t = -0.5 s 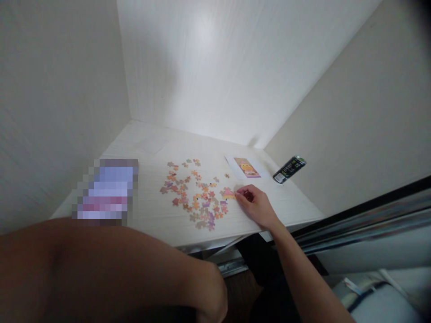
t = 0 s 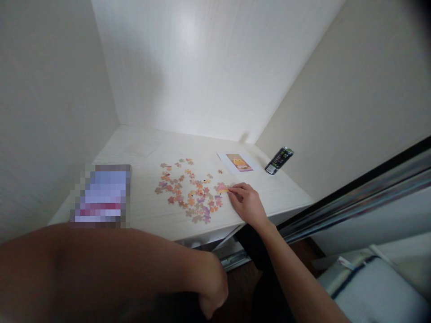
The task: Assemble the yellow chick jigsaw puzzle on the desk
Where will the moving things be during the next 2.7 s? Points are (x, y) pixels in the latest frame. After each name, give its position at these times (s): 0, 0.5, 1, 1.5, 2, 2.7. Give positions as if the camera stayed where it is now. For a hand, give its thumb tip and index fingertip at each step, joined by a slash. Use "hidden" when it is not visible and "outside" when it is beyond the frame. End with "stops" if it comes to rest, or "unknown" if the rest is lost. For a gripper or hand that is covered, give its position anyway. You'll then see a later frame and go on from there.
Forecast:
left hand: (204, 317)/(208, 302) outside/(216, 301) (216, 297)/(215, 279) (216, 282)/(213, 272) (218, 275)/(218, 268) (211, 283)/(209, 275)
right hand: (231, 194)/(226, 191) (229, 194)/(223, 190) (229, 195)/(224, 190) (232, 196)/(231, 182) (231, 197)/(228, 184) (232, 194)/(230, 185)

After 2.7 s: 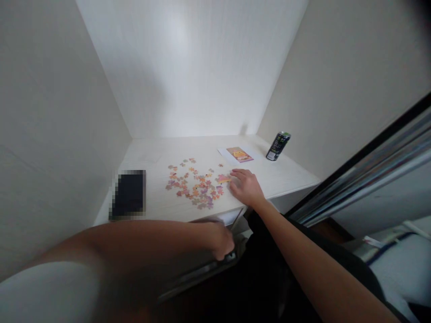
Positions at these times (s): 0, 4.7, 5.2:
left hand: (221, 257)/(220, 252) (232, 268)/(224, 259) (232, 262)/(225, 254)
right hand: (231, 182)/(229, 175) (223, 173)/(218, 170) (223, 173)/(217, 170)

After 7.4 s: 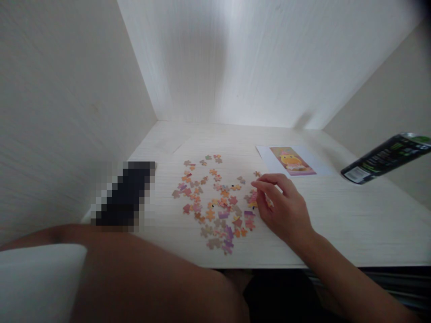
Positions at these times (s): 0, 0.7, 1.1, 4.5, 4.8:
left hand: outside/(245, 316) outside outside unknown
right hand: (262, 192)/(253, 186) (261, 193)/(253, 187) (262, 192)/(252, 186) (274, 180)/(273, 171) (271, 179)/(270, 172)

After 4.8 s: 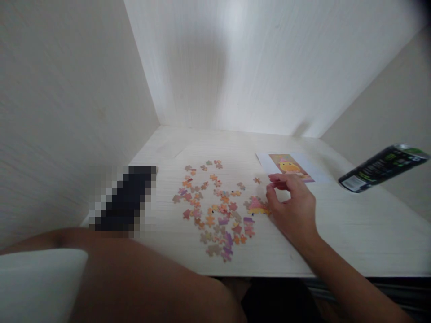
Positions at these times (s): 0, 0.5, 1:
right hand: (271, 186)/(270, 179) (224, 199)/(218, 191) (207, 197)/(197, 194)

